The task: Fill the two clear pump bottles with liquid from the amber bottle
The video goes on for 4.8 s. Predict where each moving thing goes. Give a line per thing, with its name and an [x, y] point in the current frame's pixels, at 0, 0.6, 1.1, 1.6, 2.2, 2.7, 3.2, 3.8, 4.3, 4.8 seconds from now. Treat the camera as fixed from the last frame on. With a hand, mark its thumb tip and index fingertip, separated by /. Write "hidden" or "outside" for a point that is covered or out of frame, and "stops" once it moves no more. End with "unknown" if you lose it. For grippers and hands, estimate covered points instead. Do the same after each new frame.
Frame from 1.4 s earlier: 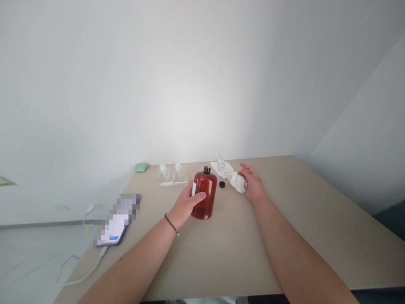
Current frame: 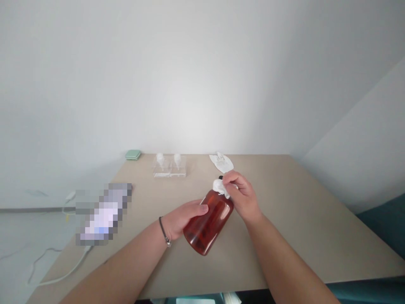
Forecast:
amber bottle with white label: [208, 221] [206, 223] [210, 222] [205, 201] [202, 193] [200, 187] [201, 187] [202, 187] [201, 190] [200, 190]
crumpled white tissue: [220, 187] [222, 192] [222, 193] [227, 204] [228, 184] [251, 179] stops
left hand: [210, 206]/[219, 211] [207, 205]/[216, 213] [221, 223]/[215, 214] [208, 211]/[208, 190] [204, 204]/[203, 181] [205, 199]/[195, 178] [205, 199]/[197, 178] [206, 201]/[198, 178] [205, 203]/[198, 178] [203, 203]/[198, 178]
right hand: [224, 183]/[224, 185] [226, 191]/[220, 194] [220, 185]/[227, 199] [223, 179]/[224, 193] [235, 168]/[232, 182] [230, 176]/[227, 166] [219, 178]/[217, 174] [226, 172]/[229, 172] [219, 179]/[213, 173] [220, 183]/[212, 178]

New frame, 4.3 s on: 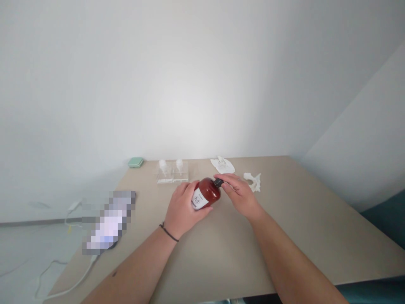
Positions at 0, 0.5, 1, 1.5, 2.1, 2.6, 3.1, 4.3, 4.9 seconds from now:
amber bottle with white label: [204, 194] [203, 195] [205, 199] [206, 199] [207, 198] [209, 200] [204, 197] [209, 196] [205, 209]
crumpled white tissue: [254, 182] [254, 182] [254, 182] [254, 182] [254, 182] [254, 182] [252, 179] [218, 180] [213, 183]
black screw cap: [219, 182] [219, 185] [221, 190] [222, 189] [224, 190] [224, 191] [213, 180] [214, 171] [214, 173]
left hand: [209, 207]/[201, 183] [207, 207]/[201, 183] [209, 212]/[204, 187] [212, 212]/[206, 187] [212, 213]/[206, 187] [210, 211]/[206, 189] [211, 207]/[202, 185] [218, 209]/[210, 187] [193, 205]/[209, 207]
right hand: [222, 183]/[215, 177] [222, 187]/[215, 182] [221, 184]/[224, 192] [221, 188]/[224, 191] [227, 184]/[231, 196] [222, 185]/[228, 198] [242, 176]/[245, 168] [223, 182]/[215, 175] unknown

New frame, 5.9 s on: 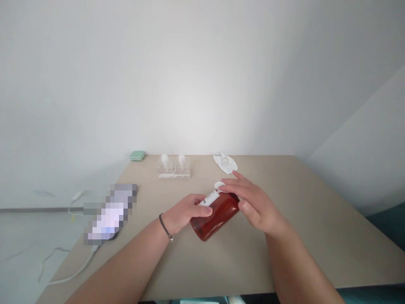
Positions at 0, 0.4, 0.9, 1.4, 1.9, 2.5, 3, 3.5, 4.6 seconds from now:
amber bottle with white label: [215, 215] [213, 219] [208, 201] [211, 196] [204, 187] [211, 198] [207, 193] [209, 195] [209, 196]
crumpled white tissue: [220, 186] [226, 192] [221, 180] [197, 175] [220, 182] [214, 189] [219, 188] [226, 183] [226, 185]
black screw cap: hidden hidden hidden [219, 167] [205, 159] [217, 168] [208, 164] stops
left hand: [214, 211]/[217, 211] [206, 206]/[219, 210] [201, 193]/[211, 195] [210, 203]/[212, 189] [205, 191]/[203, 178] [212, 201]/[215, 185] [217, 211]/[209, 182] [215, 211]/[203, 181] [210, 208]/[203, 186]
right hand: [241, 203]/[219, 191] [249, 212]/[224, 197] [227, 200]/[217, 186] [232, 178]/[221, 169] [220, 184]/[219, 185] [217, 197]/[209, 183] [224, 191]/[223, 169] [228, 185]/[221, 169] [230, 182]/[219, 168]

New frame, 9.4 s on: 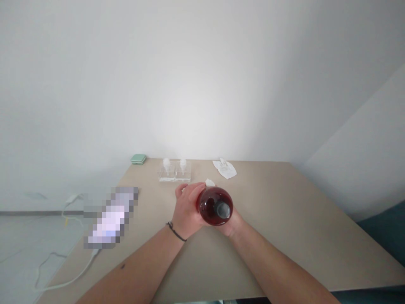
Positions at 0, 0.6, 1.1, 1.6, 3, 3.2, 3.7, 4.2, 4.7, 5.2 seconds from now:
amber bottle with white label: [215, 205] [200, 191] [202, 196] [219, 182] [200, 167] stops
crumpled white tissue: [210, 183] [249, 179] [250, 183] stops
black screw cap: [223, 210] [199, 172] [203, 171] [231, 164] [202, 154] stops
left hand: [211, 207]/[207, 189] [205, 200]/[192, 178] [203, 198]/[201, 182] [197, 187]/[196, 189] [209, 199]/[195, 208] [211, 203]/[197, 209] [197, 238]/[192, 240] [121, 264]/[121, 263] [110, 253]/[97, 241] [112, 253]/[100, 241]
right hand: [213, 187]/[203, 191] [244, 174]/[250, 173] [216, 193]/[217, 173] [219, 188]/[226, 172] [202, 173]/[209, 156] [209, 172]/[215, 159] [217, 179]/[219, 168] [219, 177]/[219, 171] stops

